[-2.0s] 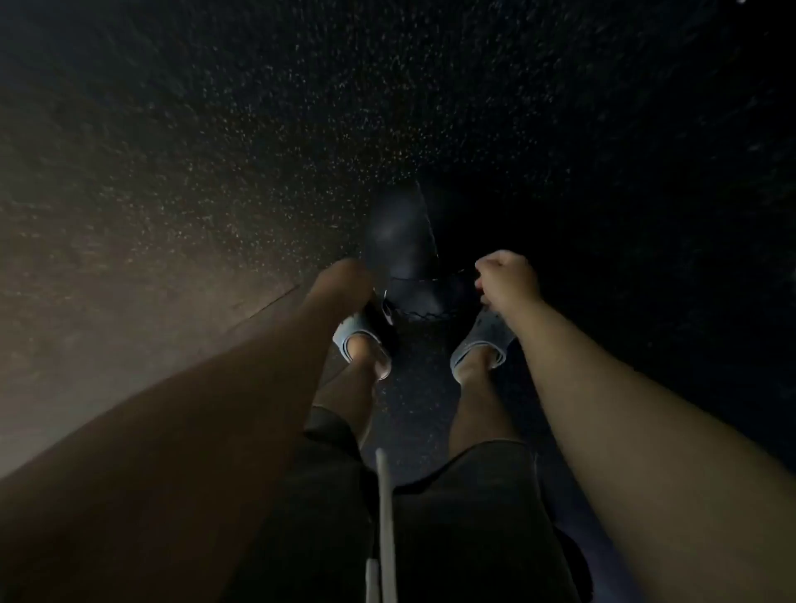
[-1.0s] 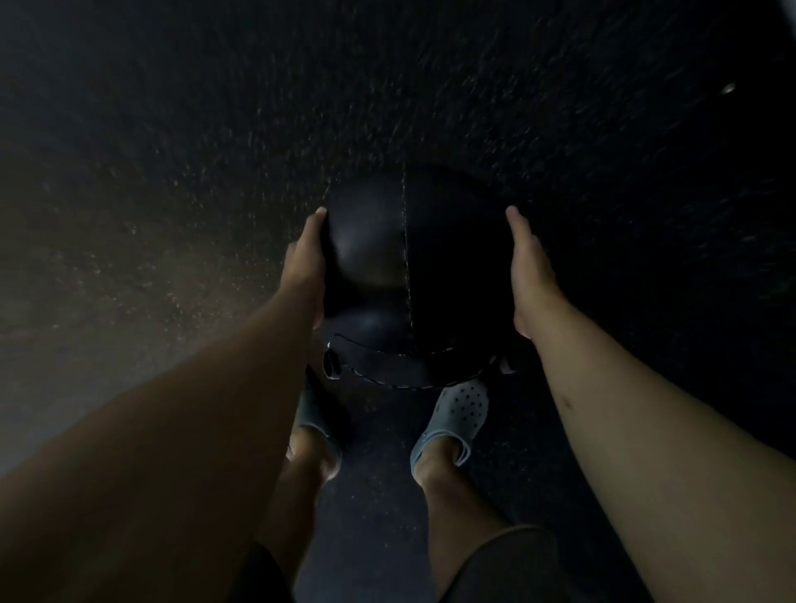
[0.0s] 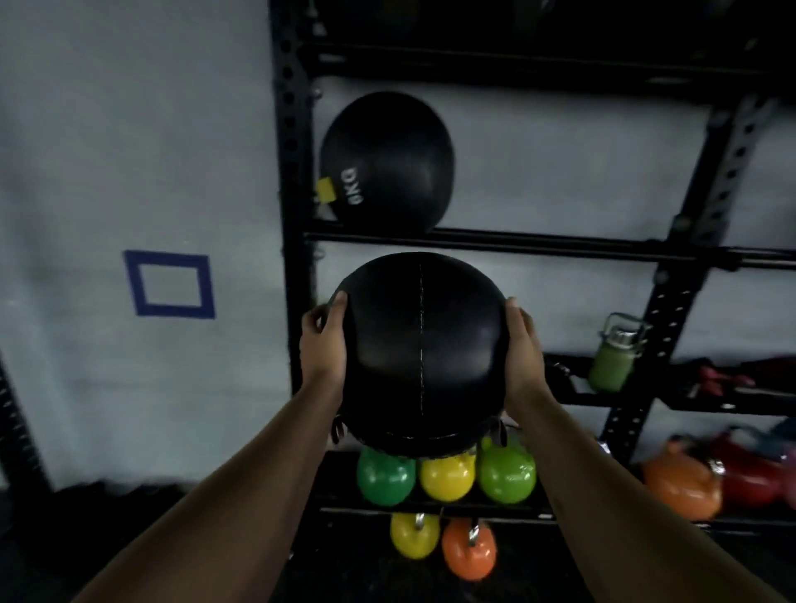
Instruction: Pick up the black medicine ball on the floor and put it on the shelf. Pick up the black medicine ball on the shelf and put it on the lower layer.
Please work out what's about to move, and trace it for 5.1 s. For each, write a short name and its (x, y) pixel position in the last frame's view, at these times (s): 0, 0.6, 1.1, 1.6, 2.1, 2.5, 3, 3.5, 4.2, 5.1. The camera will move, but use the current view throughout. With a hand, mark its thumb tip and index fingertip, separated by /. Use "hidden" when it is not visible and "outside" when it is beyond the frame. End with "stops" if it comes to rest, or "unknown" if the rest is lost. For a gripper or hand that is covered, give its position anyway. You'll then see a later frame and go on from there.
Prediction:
small black stitched medicine ball: (423, 353) (530, 223) (558, 164) (534, 179) (525, 184) (535, 179) (576, 178) stops
left hand: (341, 290)/(340, 306) (480, 157)/(452, 180) (523, 111)/(492, 125) (507, 133)/(471, 144) (489, 146)/(466, 150) (499, 143)/(479, 146) (622, 33)/(611, 22) outside outside outside
right hand: (507, 296)/(493, 306) (610, 184)/(599, 188) (629, 128)/(618, 131) (580, 149)/(566, 155) (575, 154)/(563, 156) (577, 150)/(570, 153) (702, 44)/(689, 45) outside outside outside

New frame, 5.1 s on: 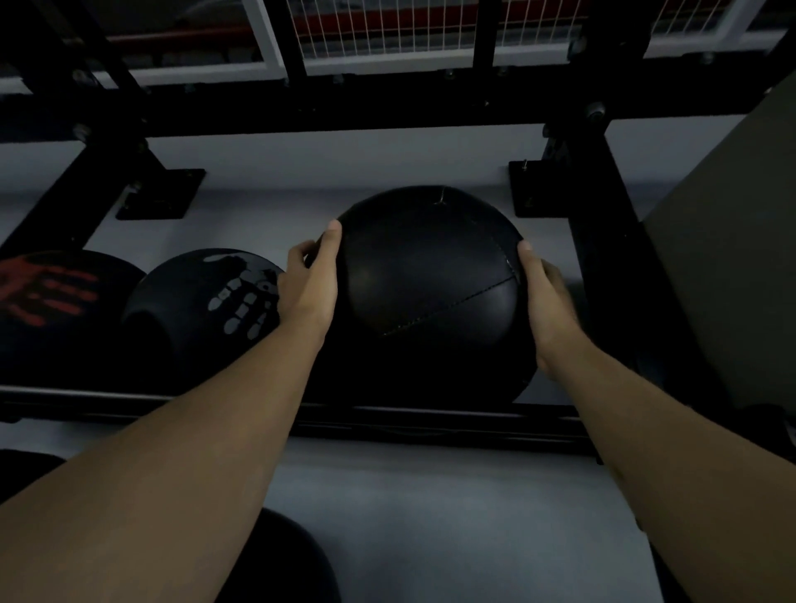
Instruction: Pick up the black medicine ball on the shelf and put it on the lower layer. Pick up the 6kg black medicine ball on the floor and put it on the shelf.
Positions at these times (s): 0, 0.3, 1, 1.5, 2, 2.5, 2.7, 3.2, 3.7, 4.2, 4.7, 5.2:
large black medicine ball with orange tag: (425, 301) (427, 257) (510, 174) (750, 513) outside outside outside outside outside outside stops
left hand: (336, 211)/(322, 237) (283, 202)/(312, 233) (213, 54)/(278, 164) unknown
right hand: (525, 238)/(518, 250) (579, 184)/(572, 206) outside/(781, 102) unknown

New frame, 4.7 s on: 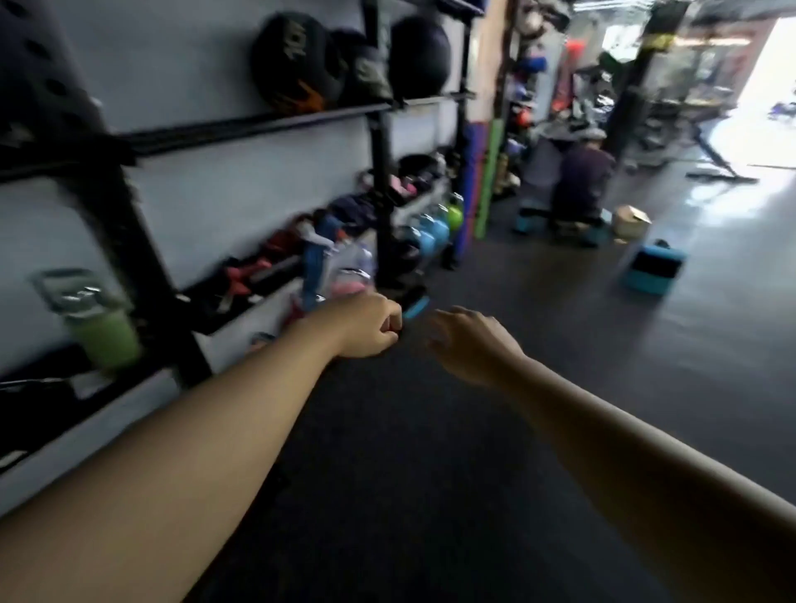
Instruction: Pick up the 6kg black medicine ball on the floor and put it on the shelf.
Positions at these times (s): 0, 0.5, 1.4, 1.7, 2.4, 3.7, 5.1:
small black rubber 6 kg ball: hidden outside outside outside (570, 552) hidden hidden
left hand: (392, 339)/(394, 334) outside outside outside (480, 489)/(493, 491) unknown
right hand: (429, 339)/(423, 335) outside outside outside (586, 482)/(569, 489) unknown

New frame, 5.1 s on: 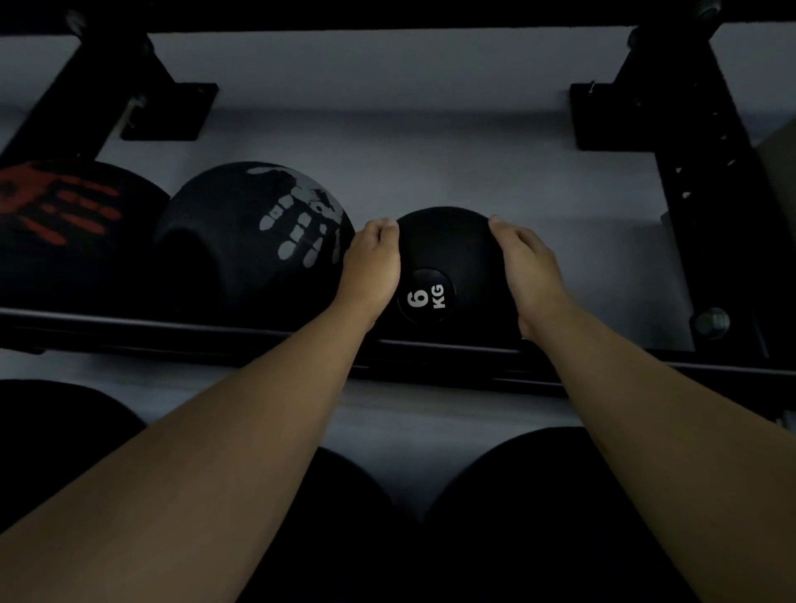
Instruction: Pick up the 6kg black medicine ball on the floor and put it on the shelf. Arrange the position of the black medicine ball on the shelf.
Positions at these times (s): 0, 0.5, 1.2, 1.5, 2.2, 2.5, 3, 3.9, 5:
small black stitched medicine ball: (336, 535) (336, 535) (336, 535) (336, 535) (336, 535) (336, 535) (336, 535) (364, 579) (318, 593)
large black medicine ball with orange tag: (553, 528) (553, 528) outside outside outside outside outside outside outside
left hand: (391, 221)/(398, 225) (428, 294)/(400, 252) outside/(509, 496) (641, 592)/(489, 493) outside/(489, 490) (656, 597)/(507, 500) (623, 587)/(506, 501) (209, 496)/(200, 473) (199, 493)/(189, 478)
right hand: (489, 217)/(483, 228) (511, 285)/(513, 268) (758, 539)/(780, 496) (753, 544)/(776, 508) outside/(760, 511) outside/(767, 513) (755, 552)/(731, 496) (268, 496)/(336, 484) (275, 498)/(328, 497)

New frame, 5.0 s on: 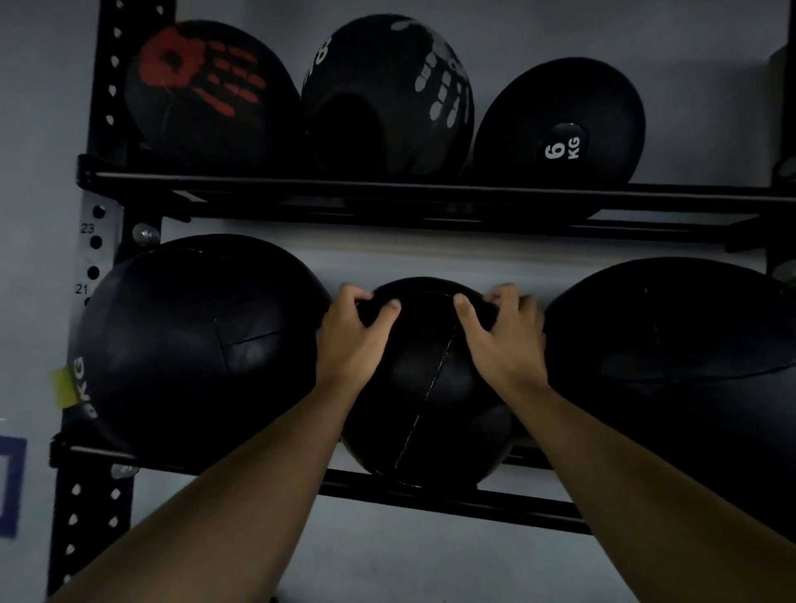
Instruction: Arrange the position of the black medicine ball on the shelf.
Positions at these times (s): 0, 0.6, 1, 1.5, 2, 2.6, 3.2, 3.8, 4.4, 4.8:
small black stitched medicine ball: (429, 383) (433, 386) (430, 387) (436, 388) (446, 362) stops
left hand: (406, 297)/(378, 295) (410, 307)/(386, 295) (398, 339)/(376, 317) (413, 314)/(386, 288) (181, 216)/(181, 208) (119, 245)/(153, 244) (150, 244)/(167, 240) (433, 84)/(419, 84) (580, 74)/(557, 55) (551, 86)/(535, 63)
right hand: (459, 298)/(479, 303) (459, 316)/(483, 293) (457, 340)/(474, 321) (446, 301)/(462, 284) (197, 239)/(239, 220) (163, 256)/(227, 236) (187, 267)/(244, 240) (554, 34)/(571, 17) (628, 67)/(630, 82) (614, 67)/(617, 78)

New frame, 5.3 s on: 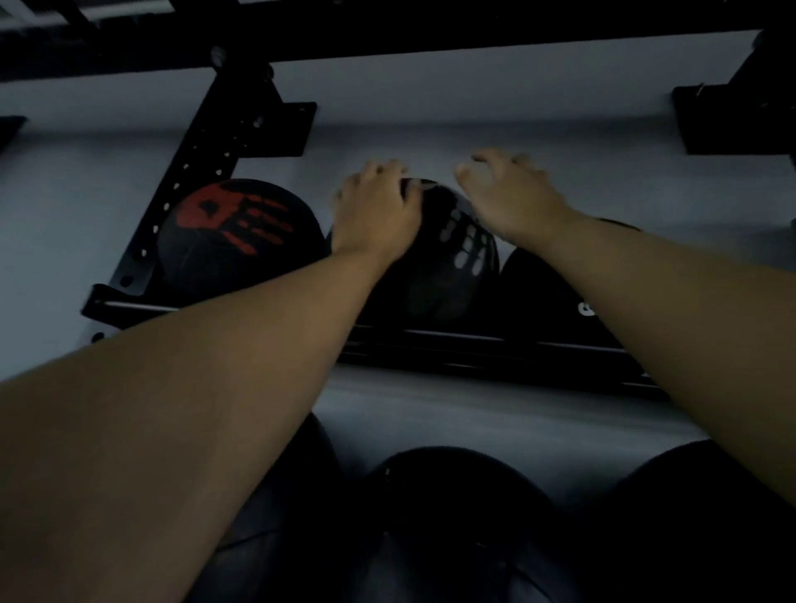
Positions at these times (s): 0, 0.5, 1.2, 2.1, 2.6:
left hand: (412, 183)/(400, 173) (354, 206)/(352, 199) (224, 172)/(231, 168) (195, 189)/(204, 186) (197, 235)/(191, 198)
right hand: (458, 166)/(475, 154) (370, 201)/(388, 181) (278, 169)/(305, 153) (199, 195)/(238, 176) (209, 225)/(243, 197)

